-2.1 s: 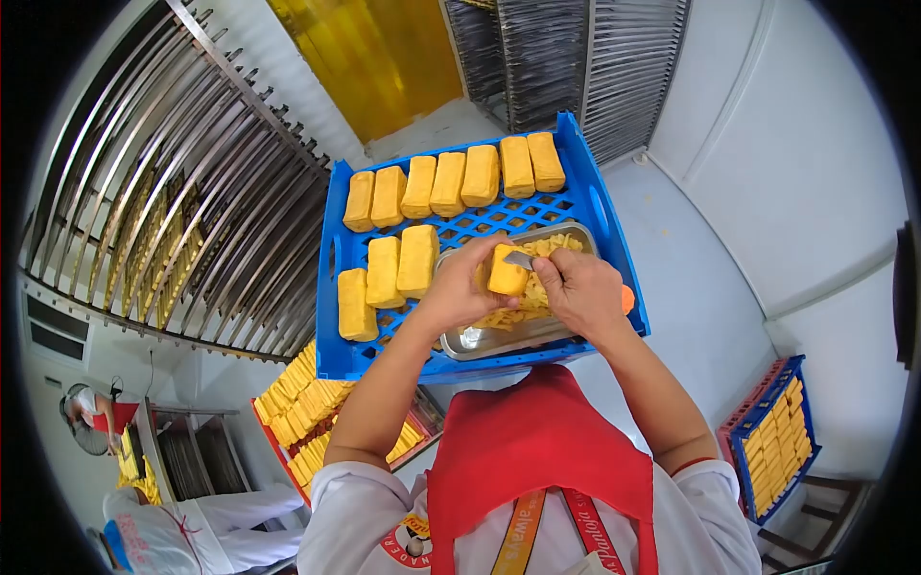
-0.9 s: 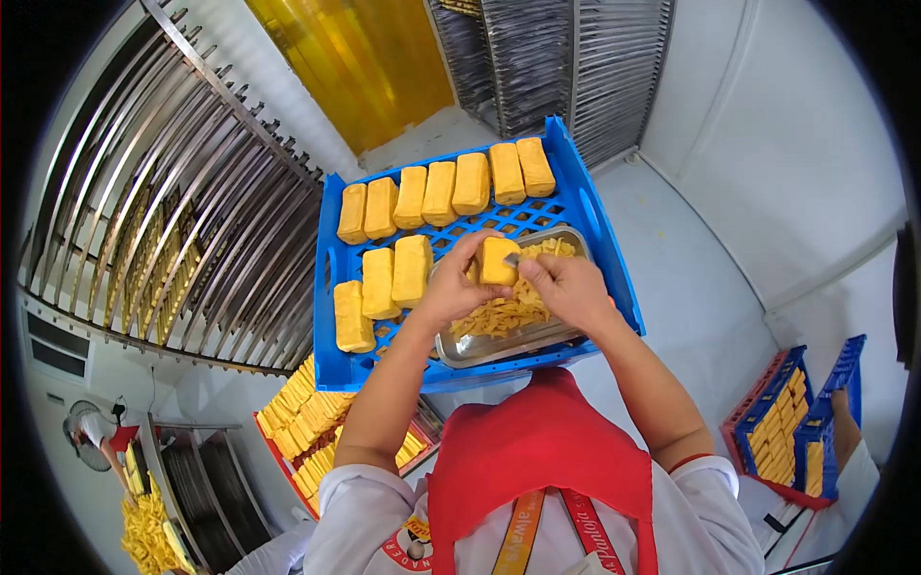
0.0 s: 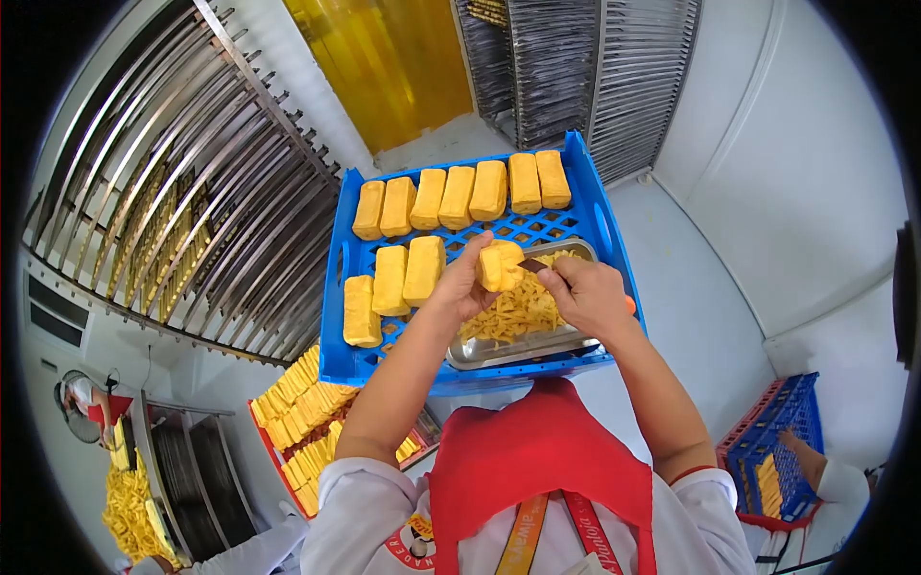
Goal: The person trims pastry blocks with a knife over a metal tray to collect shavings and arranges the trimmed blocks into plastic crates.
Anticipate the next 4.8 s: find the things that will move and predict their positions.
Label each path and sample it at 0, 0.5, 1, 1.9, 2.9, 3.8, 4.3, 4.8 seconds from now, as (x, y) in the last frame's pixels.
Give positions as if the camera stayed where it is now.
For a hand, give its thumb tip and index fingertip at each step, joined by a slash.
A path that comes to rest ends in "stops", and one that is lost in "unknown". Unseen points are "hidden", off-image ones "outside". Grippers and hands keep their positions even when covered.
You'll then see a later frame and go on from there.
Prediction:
orange-handled knife: (568, 282) (572, 286) (610, 287) (644, 315) hidden (746, 545) (731, 543) (733, 539)
stack of light blue plastic crates: (478, 259) (478, 259) (478, 259) (504, 276) (617, 312) (712, 371) (719, 371) (728, 373)
yellow pastry block: (499, 266) (506, 267) (480, 276) (714, 404) stops
left hand: (487, 231)/(500, 245) (495, 233)/(504, 250) (497, 267)/(444, 231) (332, 301)/(334, 299) (486, 276)/(506, 253) (655, 263)/(669, 256) (657, 297)/(662, 277) (700, 302)/(698, 270)
right hand: (543, 273)/(560, 281) (523, 284)/(557, 294) (571, 292)/(592, 284) (631, 306)/(633, 303) (712, 473)/(721, 469) (753, 518)/(755, 530) (743, 526)/(742, 531) (742, 527)/(743, 530)

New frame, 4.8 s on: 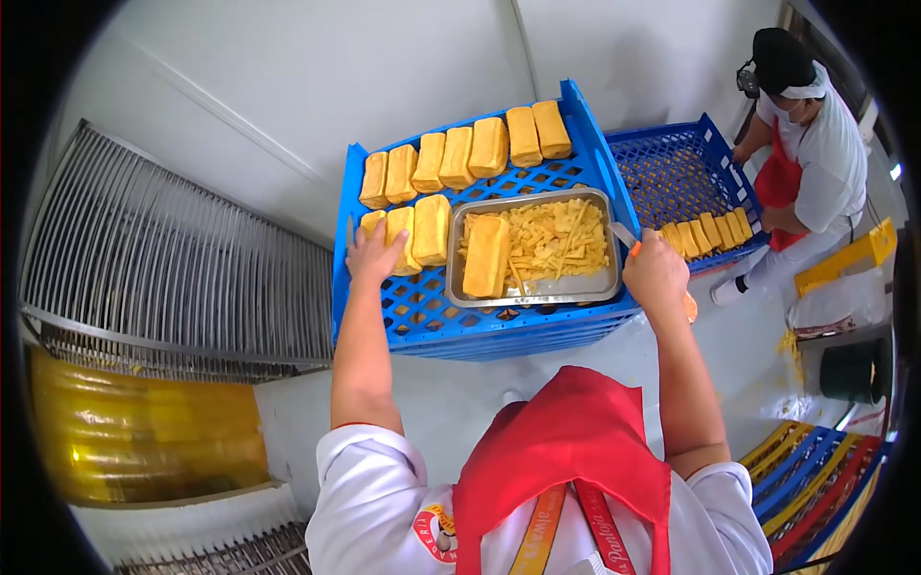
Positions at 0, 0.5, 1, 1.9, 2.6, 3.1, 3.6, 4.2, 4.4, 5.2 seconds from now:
orange-handled knife: (651, 264) (650, 275) (650, 265) (530, 260) (540, 257) (472, 257) (473, 255) (762, 218) (790, 232) (677, 242)
yellow pastry block: (486, 256) (486, 256) (486, 256) (495, 263) (513, 206) (425, 237) (444, 229) (788, 172) (804, 199) (663, 224)
three yellow pastry blocks: (401, 239) (401, 239) (401, 239) (401, 239) (402, 232) (396, 224) (388, 200) (782, 153) (805, 163) (643, 215)
left hand: (397, 237)/(376, 224) (385, 257)/(375, 235) (384, 255)/(373, 237) (421, 278)/(377, 237) (431, 239)/(379, 215) (406, 248)/(350, 234) (358, 222)/(321, 194) (782, 113)/(782, 72) (800, 146)/(798, 117) (633, 223)/(617, 214)
right hand: (639, 252)/(646, 250) (639, 264)/(644, 260) (637, 255)/(643, 251) (511, 269)/(536, 264) (519, 187)/(501, 191) (424, 220)/(432, 229) (449, 210)/(429, 212) (812, 174)/(788, 143) (816, 199)/(798, 178) (666, 218)/(662, 223)

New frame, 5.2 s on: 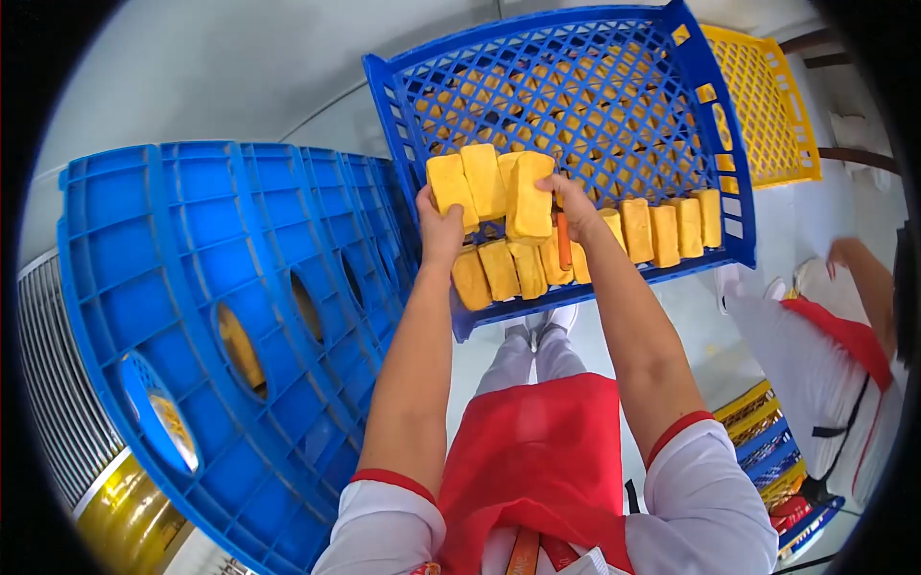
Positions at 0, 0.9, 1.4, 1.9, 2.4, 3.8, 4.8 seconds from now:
orange-handled knife: (563, 230) (593, 269) (647, 352) outside outside (146, 493) (154, 517)
three yellow pastry blocks: (484, 183) (466, 222) stops
pair of yellow pastry blocks: (88, 377) (88, 377) (88, 377) (108, 319) (99, 323) (119, 455) (112, 451)
left hand: (459, 204)/(434, 184) (512, 359)/(507, 331) (227, 544)/(215, 538) (105, 320)/(93, 318) (107, 329)/(77, 321) (151, 462)/(90, 456) (124, 470)/(96, 439)
right hand: (537, 183)/(534, 187) (556, 219)/(575, 217) (627, 275)/(619, 284) unknown

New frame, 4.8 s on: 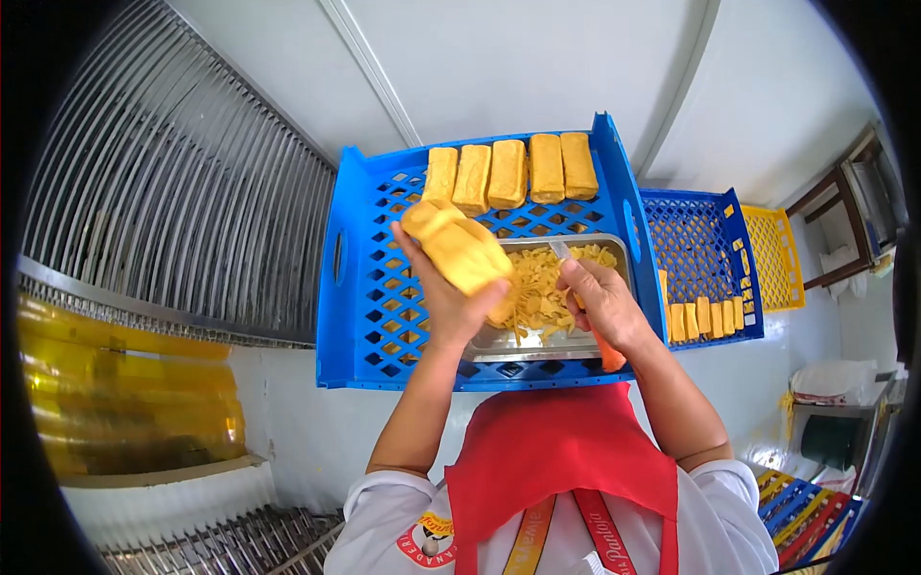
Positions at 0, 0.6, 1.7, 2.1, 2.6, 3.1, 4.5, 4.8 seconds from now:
orange-handled knife: (587, 305) (585, 303) (595, 262) (597, 280) (677, 222) (751, 279) (714, 369) (715, 380)
pair of yellow pastry blocks: (458, 252) (493, 266) (488, 254) (474, 248) (617, 163) (733, 245) (684, 285) (684, 285)
left hand: (494, 271)/(429, 226) (447, 245)/(503, 236) (449, 217)/(500, 221) (419, 227)/(474, 210) (636, 144)/(640, 143) (715, 262)/(716, 206) (480, 171)/(431, 149) (475, 197)/(428, 147)
right hand: (567, 258)/(567, 304) (549, 291)/(570, 300) (538, 282)/(568, 269) (547, 317)/(573, 287) (643, 237)/(665, 147) (739, 253)/(741, 245) (729, 344)/(723, 346) (732, 350)/(723, 356)

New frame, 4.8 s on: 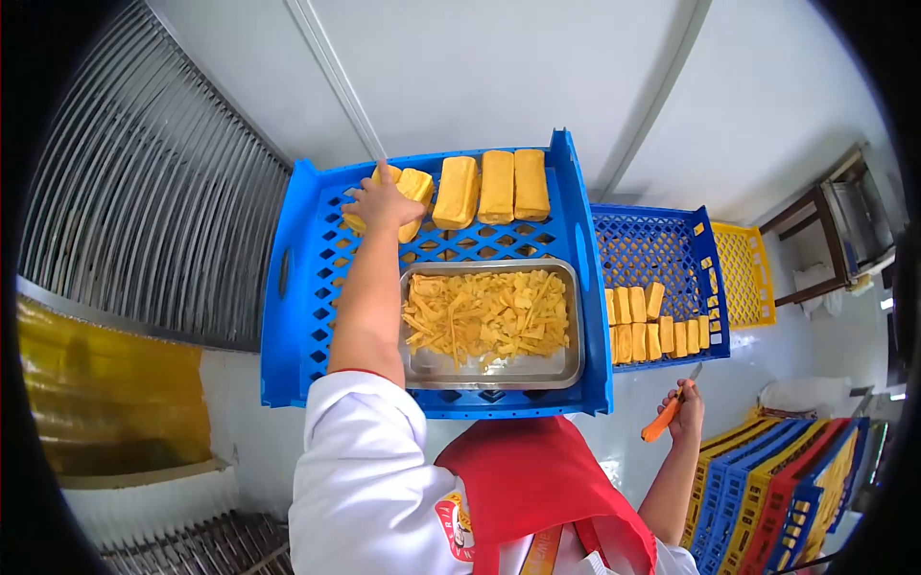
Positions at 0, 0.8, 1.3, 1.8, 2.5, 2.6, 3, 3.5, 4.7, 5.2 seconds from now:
orange-handled knife: (671, 408) (520, 344) (533, 357) (524, 360) (540, 337) (529, 348) (530, 330) (540, 331) hidden (535, 327)
pair of yellow pastry blocks: (391, 201) (462, 374) (471, 355) (431, 318) (408, 300) (424, 303) (444, 316) (432, 293) (413, 302) (366, 297)
left hand: (420, 217)/(376, 163) (477, 422)/(417, 313) (474, 395)/(429, 295) (449, 354)/(388, 273) (378, 263)/(421, 264) (388, 265)/(437, 267) (413, 274)/(469, 277) (396, 284)/(442, 260) (348, 325)/(389, 269) (405, 340)/(310, 249)
right hand: (691, 379)/(680, 384) (496, 331)/(524, 343) (489, 345)/(513, 362) (487, 349)/(521, 363) (505, 323)/(533, 342) (491, 332)/(526, 343) (478, 330)/(521, 332) (467, 320)/(517, 322) (474, 304)/(491, 331) (500, 357)/(532, 312)

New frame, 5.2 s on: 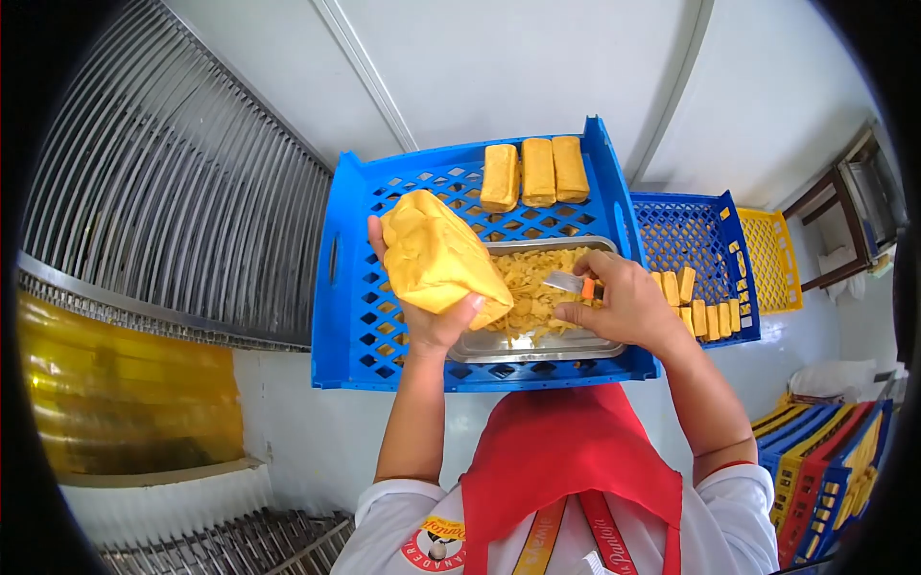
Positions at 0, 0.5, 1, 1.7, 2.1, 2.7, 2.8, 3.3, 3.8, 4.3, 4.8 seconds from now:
orange-handled knife: (590, 289) (776, 335) (719, 381) (716, 299) (719, 300) (737, 408) (734, 406) (719, 391) (696, 358) (653, 267) (616, 283)
pair of yellow pastry blocks: (439, 259) (756, 310) (691, 362) (706, 285) stops
yellow pastry block: (501, 177) (501, 177) (501, 177) (501, 177) (501, 177) (501, 177) (501, 177) (500, 178) (487, 171) (512, 243) (516, 275)
left hand: (480, 295)/(380, 218) (788, 353)/(731, 263) (697, 356)/(670, 352) (706, 295)/(699, 277) (705, 309)/(694, 293) (717, 373)/(714, 356) (747, 339)/(744, 318) (534, 221)/(538, 202) (505, 195)/(489, 179) (507, 244)/(528, 227) (509, 264)/(527, 262)
right hand: (560, 318)/(585, 277) (761, 361)/(754, 286) (701, 362)/(698, 361) (713, 297)/(713, 292) (718, 300)/(722, 291) (730, 408)/(725, 407) (733, 398)/(731, 395) (713, 390)/(709, 389) (687, 359)/(695, 363) (632, 257)/(645, 269) (573, 292)/(598, 287)

